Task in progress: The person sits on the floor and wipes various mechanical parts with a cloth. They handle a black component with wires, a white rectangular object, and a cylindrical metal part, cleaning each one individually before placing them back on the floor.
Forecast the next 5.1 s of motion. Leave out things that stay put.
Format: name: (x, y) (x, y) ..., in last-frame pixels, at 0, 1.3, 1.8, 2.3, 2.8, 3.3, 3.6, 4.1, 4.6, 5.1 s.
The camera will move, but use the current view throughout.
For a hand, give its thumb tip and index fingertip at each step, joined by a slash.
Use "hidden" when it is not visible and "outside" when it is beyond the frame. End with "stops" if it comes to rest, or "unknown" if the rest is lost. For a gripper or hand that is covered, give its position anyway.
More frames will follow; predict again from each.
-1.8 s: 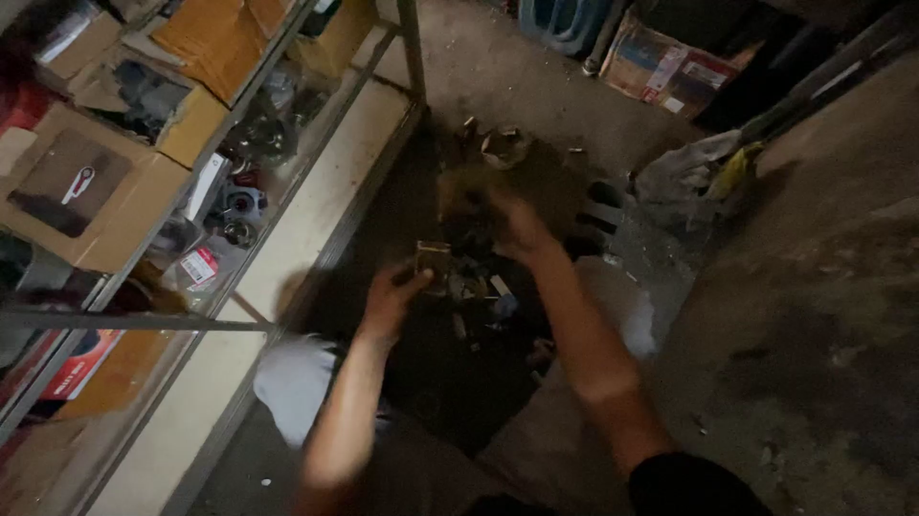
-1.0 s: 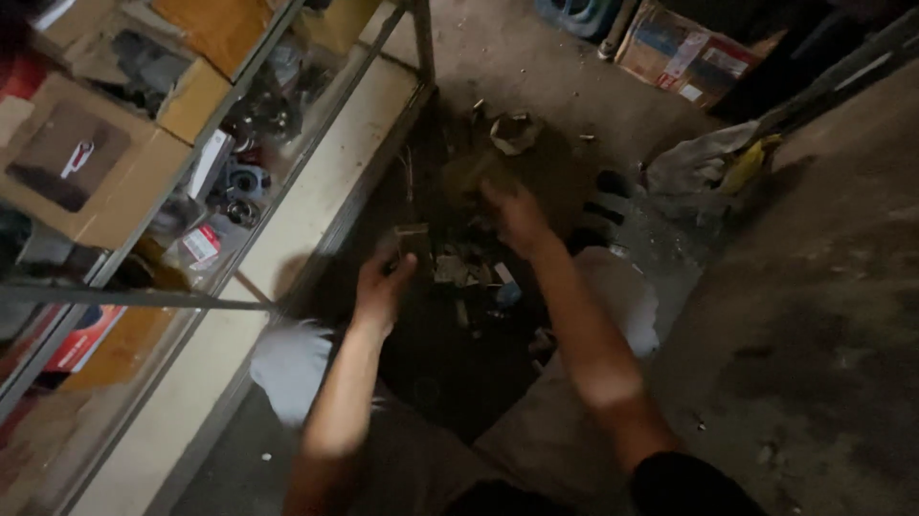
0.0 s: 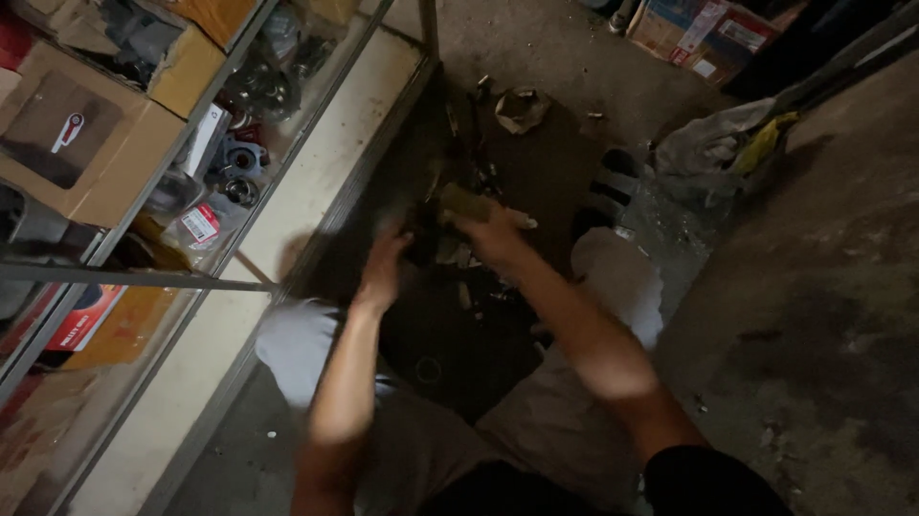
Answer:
olive green cloth: (462, 205) (462, 194) (459, 212) (470, 182) (454, 221) (471, 204) (469, 201) (486, 186) (475, 195) (520, 175)
black component with wires: (424, 234) (436, 229) (429, 221) (442, 232) (425, 235) (443, 231) (444, 231) (452, 224) (440, 226) (413, 236)
left hand: (403, 251)/(408, 232) (420, 238)/(415, 210) (427, 235)/(420, 198) (429, 250)/(422, 216) (426, 250)/(423, 226) (428, 252)/(426, 226) (439, 247)/(434, 224) (421, 225)/(442, 221) (414, 222)/(431, 215) (409, 218)/(421, 230)
right hand: (452, 217)/(446, 204) (450, 235)/(453, 196) (444, 219)/(433, 196) (474, 179)/(465, 184) (444, 228)/(432, 197) (475, 203)/(447, 198) (490, 173)/(461, 183) (486, 197)/(485, 177) (467, 208)/(470, 183) (543, 171)/(527, 166)

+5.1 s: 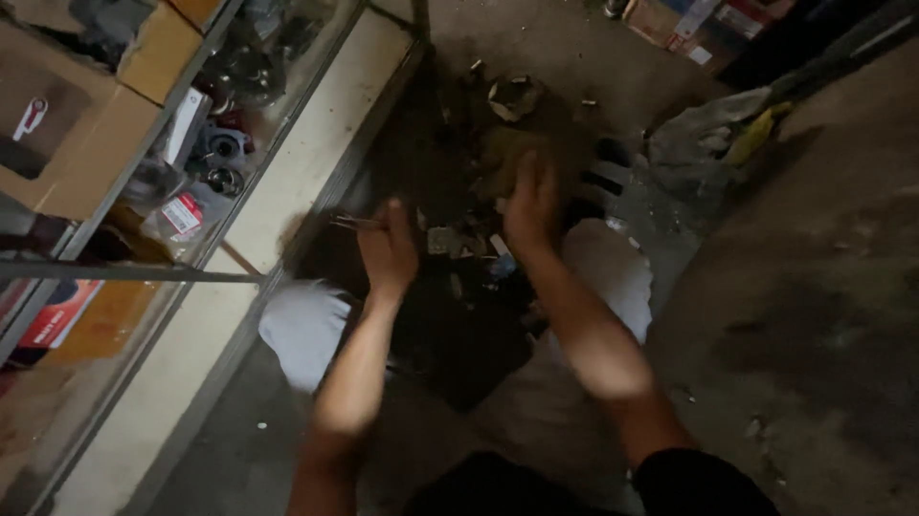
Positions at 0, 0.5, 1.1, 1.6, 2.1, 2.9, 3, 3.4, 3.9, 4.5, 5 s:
olive green cloth: (510, 158) (449, 186) (461, 181) (431, 229) (459, 192) (459, 191) (466, 184) (476, 226) (477, 192) (500, 161) (477, 188)
black component with wires: (402, 222) (422, 220) (420, 224) (405, 217) (436, 218) (432, 221) (440, 226) (427, 219) (442, 219) (403, 217) (414, 213)
left hand: (397, 204)/(410, 216) (425, 212)/(420, 217) (433, 225)/(419, 211) (411, 215)/(402, 202) (439, 231)/(438, 209) (431, 238)/(429, 212) (437, 247)/(431, 227) (420, 231)/(415, 200) (439, 223)/(432, 203) (403, 208)/(399, 191) (408, 214)/(402, 197)
right hand: (533, 153)/(517, 148) (442, 189)/(444, 167) (445, 184)/(447, 172) (420, 230)/(422, 198) (439, 192)/(441, 186) (449, 191)/(461, 164) (459, 166)/(454, 170) (451, 222)/(415, 200) (469, 172)/(465, 165) (518, 131)/(480, 135) (486, 148)/(473, 152)

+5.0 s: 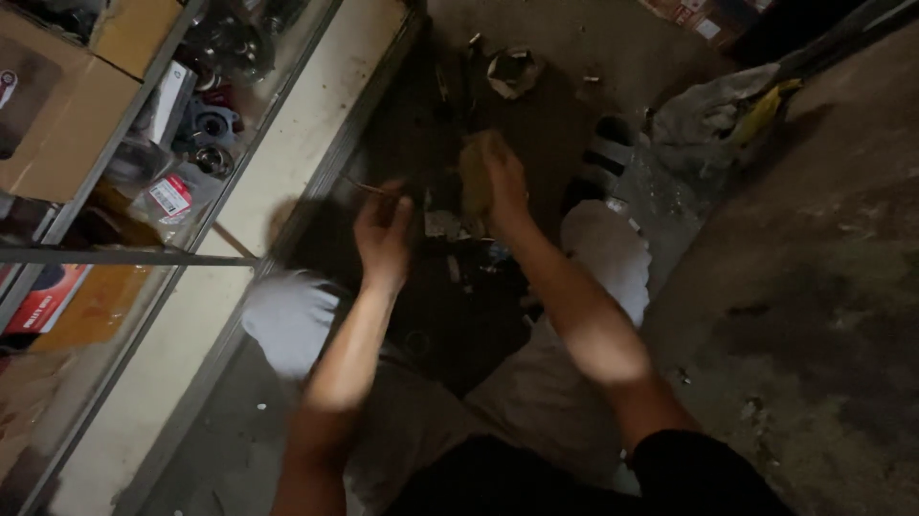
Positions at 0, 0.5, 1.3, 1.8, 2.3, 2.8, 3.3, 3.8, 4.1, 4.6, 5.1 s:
olive green cloth: (477, 175) (485, 162) (465, 169) (446, 205) (458, 191) (438, 198) (449, 200) (448, 182) (443, 181) (546, 106) (443, 174)
black component with wires: (412, 199) (420, 182) (430, 207) (403, 205) (414, 195) (425, 173) (431, 216) (423, 216) (432, 218) (413, 206) (412, 191)
left hand: (406, 201)/(399, 183) (375, 192)/(376, 179) (440, 212)/(424, 183) (387, 191)/(392, 189) (433, 209)/(415, 169) (415, 202)/(408, 187) (431, 218)/(423, 192) (433, 220)/(424, 196) (434, 225)/(422, 203) (405, 218)/(393, 199) (406, 204)/(392, 179)
right hand: (487, 134)/(473, 137) (510, 129)/(479, 144) (483, 141)/(470, 150) (445, 182)/(434, 173) (448, 174)/(445, 163) (432, 183)/(433, 153) (463, 158)/(444, 162) (476, 156)/(442, 167) (454, 166)/(438, 172) (575, 103)/(538, 107) (437, 185)/(429, 166)

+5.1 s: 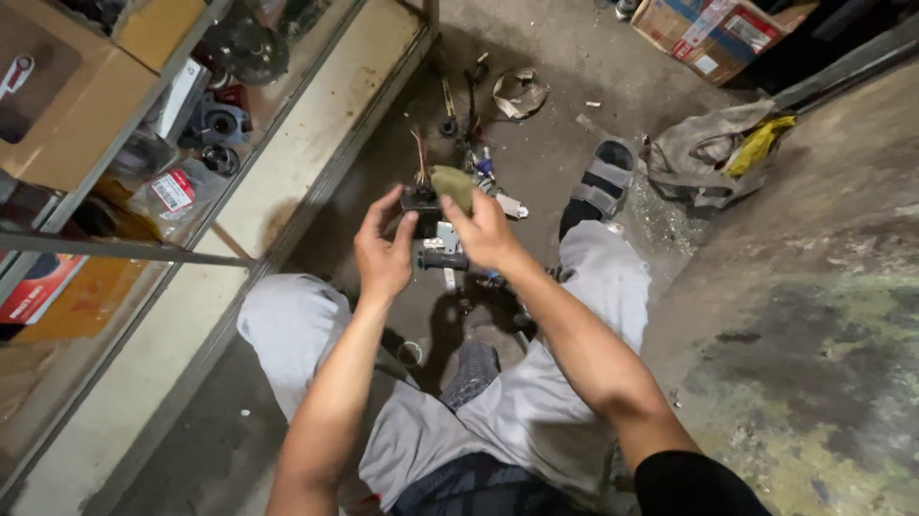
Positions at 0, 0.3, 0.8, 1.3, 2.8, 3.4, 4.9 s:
olive green cloth: (452, 188) (450, 204) (449, 210) (444, 214) (440, 206) (410, 226) (469, 163)
black component with wires: (421, 202) (419, 200) (411, 203) (401, 205) (372, 180) (399, 193) (444, 218)
left hand: (413, 215)/(401, 189) (415, 217)/(401, 195) (410, 211)/(394, 189) (383, 205)/(376, 189) (370, 190)/(364, 162) (374, 204)/(404, 192) (431, 217)/(438, 226)
right hand: (445, 198)/(439, 178) (444, 215)/(441, 185) (445, 221)/(439, 196) (450, 211)/(434, 195) (439, 215)/(433, 193) (423, 244)/(405, 207) (471, 159)/(445, 171)

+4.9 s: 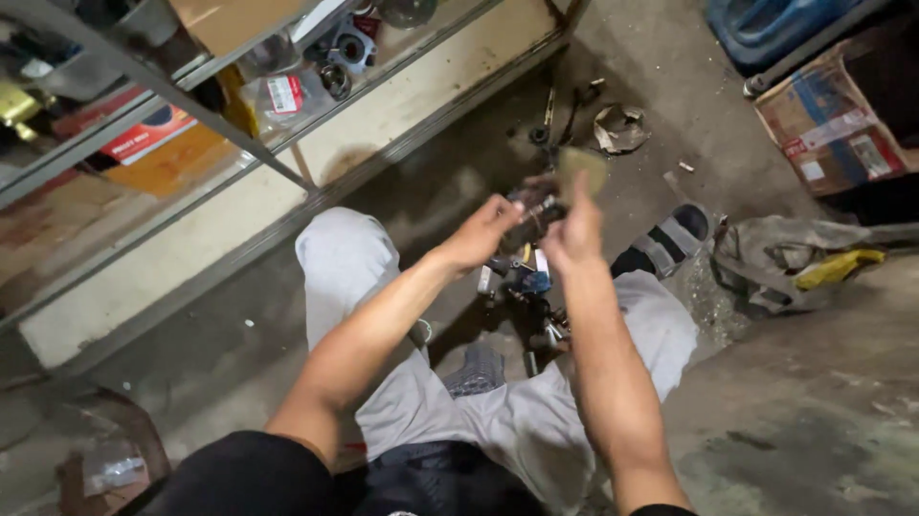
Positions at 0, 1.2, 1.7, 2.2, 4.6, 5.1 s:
olive green cloth: (579, 175) (521, 430) (523, 368) hidden (456, 284) (466, 283)
black component with wires: (528, 215) (451, 216) hidden hidden hidden hidden
left hand: (518, 209)/(518, 220) (440, 185)/(452, 191) unknown
right hand: (583, 172)/(552, 173) (500, 423)/(433, 386) (402, 459)/(375, 411) (496, 331)/(501, 304) (471, 308)/(474, 284) (478, 307)/(482, 281)

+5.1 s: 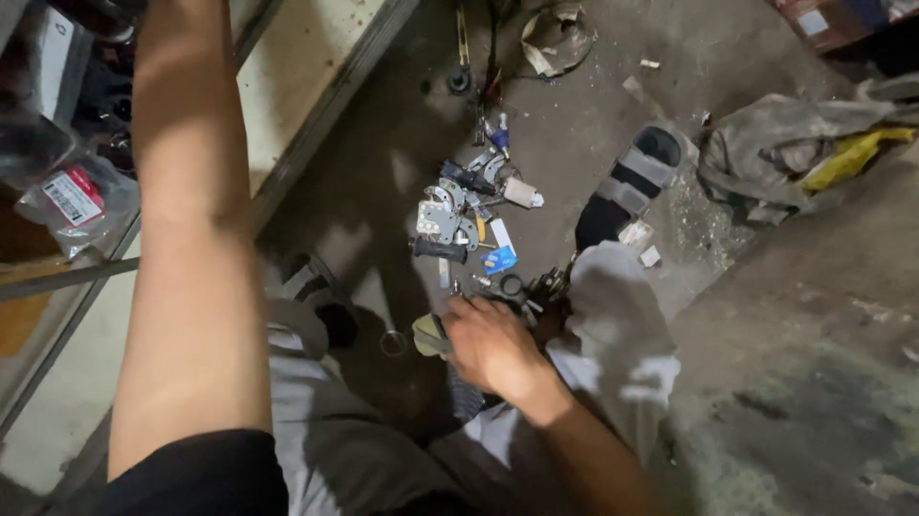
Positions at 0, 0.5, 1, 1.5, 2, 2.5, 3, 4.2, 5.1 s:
olive green cloth: (431, 335) (419, 340) (423, 343) (431, 352) (434, 351) (463, 304) (507, 222) (463, 242) (395, 295)
white rectangular LED module: (431, 219) (431, 219) (431, 219) (431, 219) (439, 207) (421, 209) (427, 223) (414, 243) (393, 223)
right hand: (455, 358)/(449, 325) (451, 347)/(448, 335) (451, 347)/(454, 338) (458, 350)/(458, 342) (459, 354)/(456, 341) (478, 330)/(486, 302) (499, 231)/(504, 214) (487, 252)/(454, 229) (396, 342)/(388, 271)

